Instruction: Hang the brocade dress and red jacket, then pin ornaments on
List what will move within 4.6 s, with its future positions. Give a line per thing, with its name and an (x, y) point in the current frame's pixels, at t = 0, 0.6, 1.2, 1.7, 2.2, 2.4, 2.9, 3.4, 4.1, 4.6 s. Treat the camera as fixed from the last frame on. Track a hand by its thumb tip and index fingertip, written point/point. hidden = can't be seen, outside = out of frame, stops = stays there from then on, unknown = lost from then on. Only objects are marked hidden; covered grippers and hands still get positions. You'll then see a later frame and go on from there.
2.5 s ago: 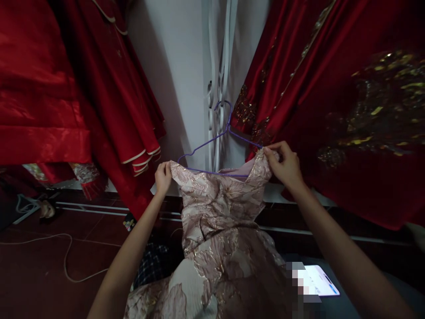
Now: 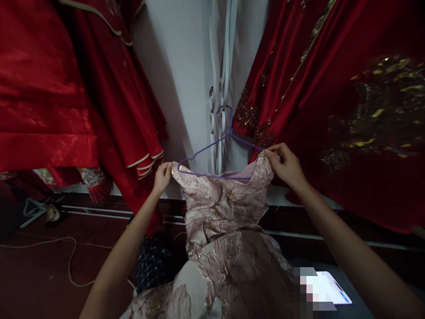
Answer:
red jacket with gold clasps: hidden hidden hidden (181, 209) (178, 205) (177, 204) (176, 197) (174, 190) (179, 187) (199, 187)
left hand: (172, 165)/(175, 166) (167, 172)/(170, 175) (190, 158)/(193, 158) (192, 180)/(193, 181) unknown

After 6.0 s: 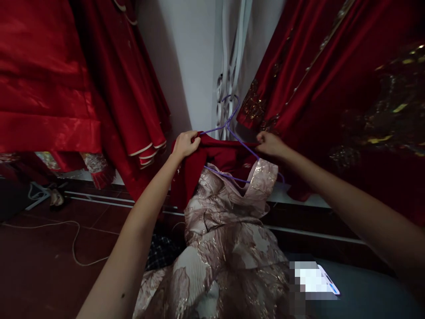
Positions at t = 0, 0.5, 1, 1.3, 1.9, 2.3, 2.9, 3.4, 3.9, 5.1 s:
red jacket with gold clasps: (209, 159) (223, 163) (227, 160) (228, 162) (228, 163) stops
purple wire hanger: (227, 139) (234, 139) (232, 128) stops
left hand: (198, 139)/(196, 144) (207, 149)/(207, 149) (206, 155)/(204, 153) (220, 164)/(222, 163) (221, 177)/(215, 171) (222, 177)/(220, 174) (225, 178)/(226, 176) (223, 175)/(223, 175) (223, 192)/(228, 174) (218, 194)/(216, 195)
right hand: (249, 148)/(252, 143) (300, 155)/(296, 160) (227, 173)/(233, 169) (234, 174)/(236, 170) (229, 180)/(230, 170) (229, 176)/(228, 170) (230, 176)/(226, 168) (228, 174)/(224, 165) (231, 186)/(235, 169) (255, 193)/(254, 190)

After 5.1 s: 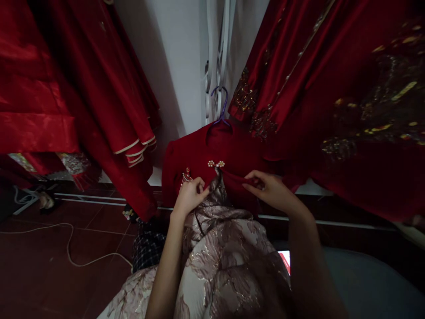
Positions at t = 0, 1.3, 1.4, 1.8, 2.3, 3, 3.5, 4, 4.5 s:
left hand: (209, 189)/(207, 190) (192, 181)/(190, 173) (191, 181)/(190, 173) (192, 179)/(190, 173) (191, 178)/(191, 174) (190, 199)/(194, 191) stops
right hand: (245, 186)/(245, 183) (202, 180)/(209, 176) (194, 179)/(201, 175) (196, 176)/(196, 174) (196, 175)/(195, 174) (214, 188)/(212, 187) (212, 200)/(215, 192) (211, 202)/(214, 198) (199, 194)/(200, 191)

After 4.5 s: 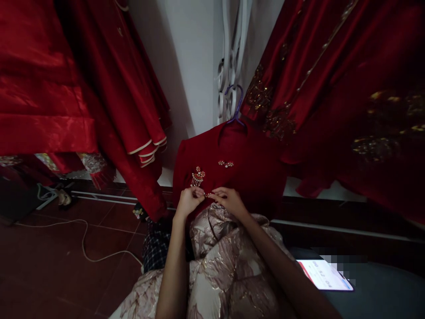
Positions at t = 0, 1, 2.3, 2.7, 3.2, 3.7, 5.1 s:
left hand: (203, 198)/(204, 194) (204, 198)/(206, 195) (208, 198)/(205, 197) (210, 199)/(207, 198) (199, 176)/(203, 175) (206, 174)/(205, 173) (232, 166)/(233, 164)
right hand: (211, 196)/(212, 193) (211, 196)/(214, 190) (213, 198)/(213, 194) (216, 199)/(215, 195) (225, 200)/(224, 197) stops

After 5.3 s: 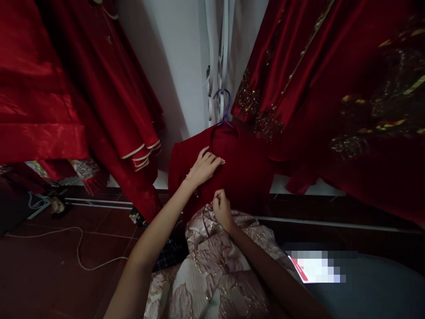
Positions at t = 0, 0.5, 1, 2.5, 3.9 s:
pink brocade dress: (214, 248) (214, 248) (214, 248) (214, 248) (221, 228)
red jacket with gold clasps: (222, 168) (221, 168) (222, 169) (225, 148) hidden
left hand: (222, 165)/(223, 166) (220, 164)/(220, 162) (220, 164)/(221, 163) (173, 146)/(177, 143) (178, 161)/(175, 167)
right hand: (217, 199)/(215, 198) (219, 194)/(217, 193) (216, 197)/(215, 195) (262, 141)/(269, 145) (281, 159)/(279, 160)

